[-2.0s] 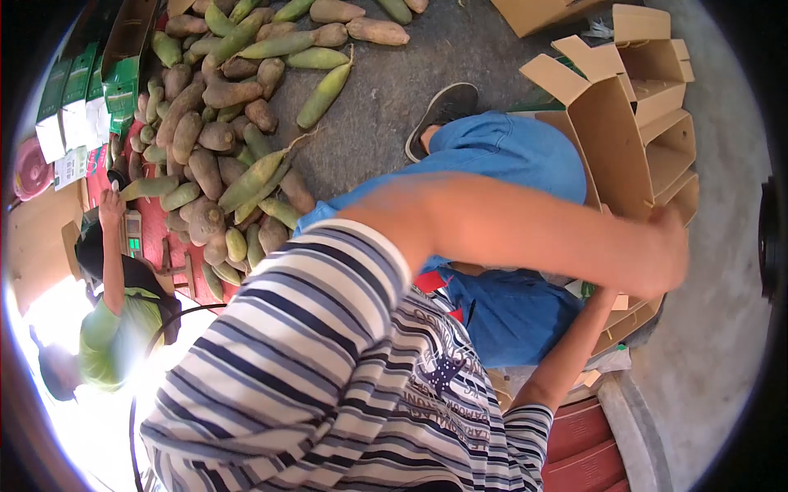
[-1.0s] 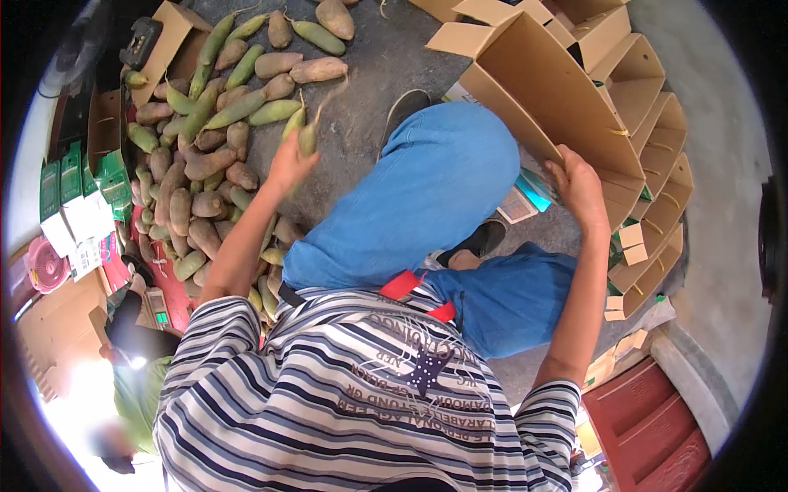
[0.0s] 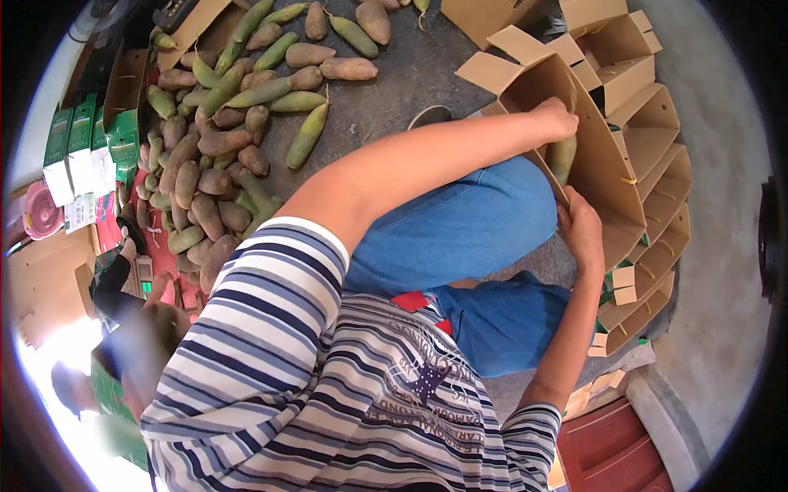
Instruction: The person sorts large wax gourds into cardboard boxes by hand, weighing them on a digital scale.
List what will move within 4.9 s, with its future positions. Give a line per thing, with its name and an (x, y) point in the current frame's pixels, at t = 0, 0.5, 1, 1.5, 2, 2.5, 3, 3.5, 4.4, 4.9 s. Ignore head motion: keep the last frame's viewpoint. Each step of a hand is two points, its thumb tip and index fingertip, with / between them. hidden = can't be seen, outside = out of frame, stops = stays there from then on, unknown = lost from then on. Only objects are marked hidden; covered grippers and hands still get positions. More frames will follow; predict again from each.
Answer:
open brown cardboard box: (581, 154) (581, 154) (581, 154) (581, 154) (581, 154) (581, 154) (581, 154) (606, 199) (584, 172) (573, 152)
long green gourd with a stringy tip: (561, 154) hidden hidden hidden (540, 144) stops
green gourd: hidden hidden (295, 135) (295, 135) (312, 122) (426, 51) (604, 211) hidden hidden hidden
green and white printed carton: hidden hidden hidden hidden hidden hidden hidden (570, 427) (556, 416) (710, 328)
left hand: (577, 114)/(563, 112) (552, 144)/(546, 135) (412, 114)/(412, 105) (316, 159)/(301, 133) (317, 130)/(327, 113) (388, 37)/(367, 14) (572, 208)/(606, 180) (540, 232)/(561, 211) stops
right hand: (557, 204)/(560, 195) (554, 196)/(562, 188) (553, 194)/(562, 189) (554, 194)/(562, 189) (555, 197)/(563, 190) (555, 198)/(565, 194) (554, 199)/(562, 196) (653, 289)/(669, 287) (557, 421)/(560, 427) (700, 369)/(701, 359)

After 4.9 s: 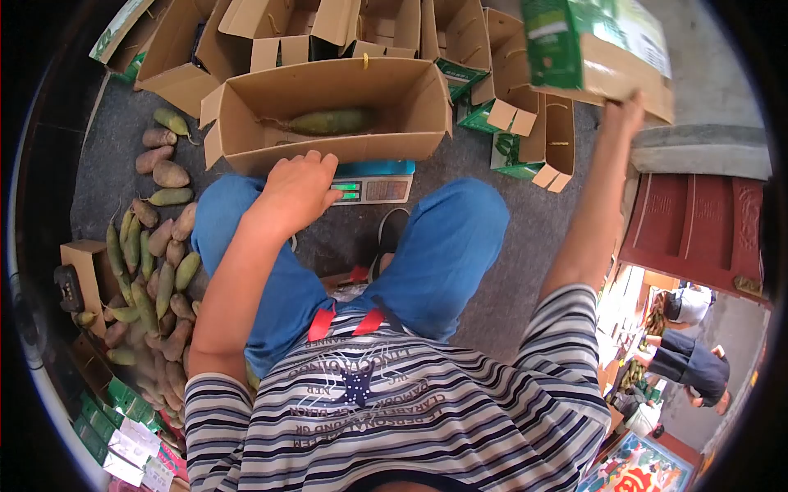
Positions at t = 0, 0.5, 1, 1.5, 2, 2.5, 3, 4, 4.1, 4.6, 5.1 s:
green and white printed carton: (597, 52) (513, 44) (505, 46) stops
tapered green gourd with a thin stem: (187, 271) (187, 271) (187, 271) (187, 271) (221, 275) (235, 270) (218, 255) hidden hidden hidden hidden
pinkish-brown gourd: (217, 323) (217, 323) (217, 323) (217, 323) (217, 323) (217, 323) (217, 323) (217, 323) (235, 321) (239, 296) (175, 145)
left hand: (332, 195)/(328, 166) (331, 191)/(324, 166) (340, 196)/(342, 179) (218, 172)/(209, 157) (233, 297)/(218, 297) (248, 291)/(230, 287) (217, 256)/(221, 262) (254, 314)/(246, 299) (261, 331)/(251, 311) (265, 306)/(245, 297) (186, 149)/(158, 133)
right hand: (640, 88)/(633, 81) (529, 76)/(522, 74) (314, 119)/(312, 109) (324, 152)/(322, 143) (322, 152)/(321, 142) (325, 151)/(324, 140) (327, 150)/(330, 139) (322, 153)/(322, 142) (322, 153)/(323, 142) stops

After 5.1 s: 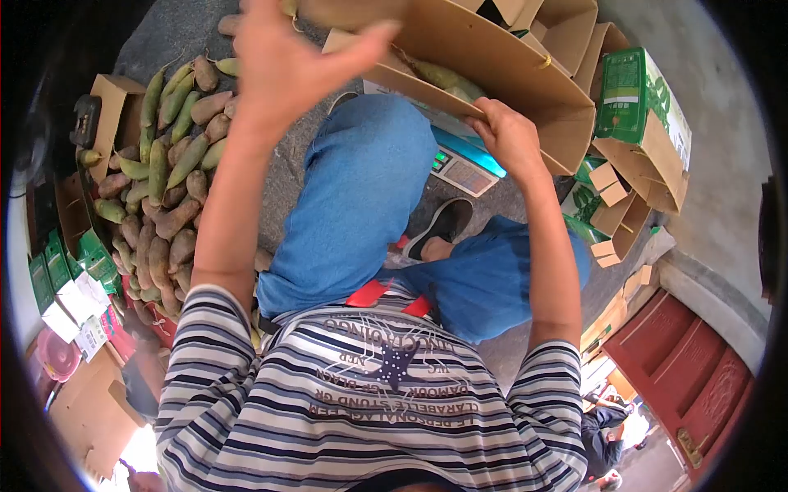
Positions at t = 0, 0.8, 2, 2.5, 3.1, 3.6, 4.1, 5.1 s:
pinkish-brown gourd: (351, 10) (428, 63) stops
thick dusty green-brown gourd: (223, 215) (224, 213) (306, 54) (482, 87) stops
long green gourd: hidden (240, 276) (240, 276) (240, 276) (240, 276) (239, 268) (242, 128) (431, 35)
long light-green gourd: (200, 280) (200, 280) (200, 280) (200, 280) (200, 280) (200, 280) (200, 280) (211, 267)
left hand: (372, 23)/outside (231, 228)/(214, 222) (281, 95)/(285, 51) (313, 132)/(308, 114) (272, 248)/(267, 240) (249, 259)/(244, 245) (243, 137)/(219, 125) (237, 230)/(226, 217)

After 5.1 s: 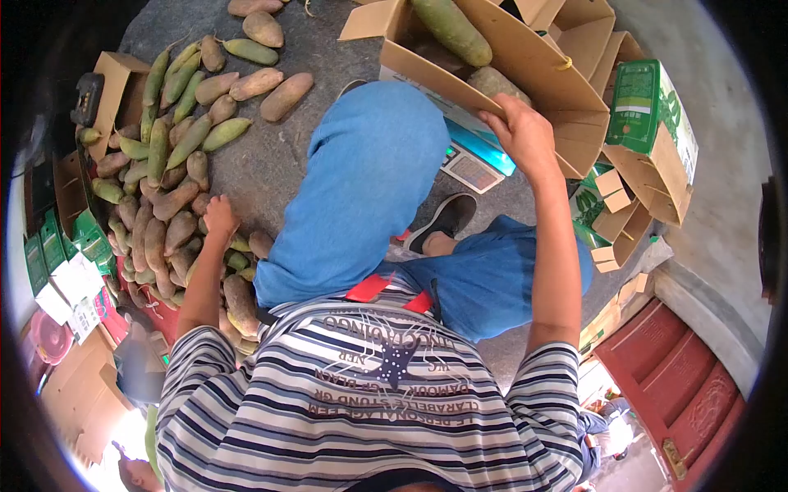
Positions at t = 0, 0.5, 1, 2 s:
long green gourd: (452, 27) (430, 4) (480, 37) hidden
long light-green gourd: (210, 251) (214, 247) (261, 201) (561, 139)
left hand: (236, 214)/(225, 200) (218, 265)/(202, 248) (264, 217)/(250, 198) (286, 164)/(281, 147)
right hand: (485, 116)/(495, 104) (428, 16)/outside (527, 42)/(531, 52) (548, 124)/(556, 116)

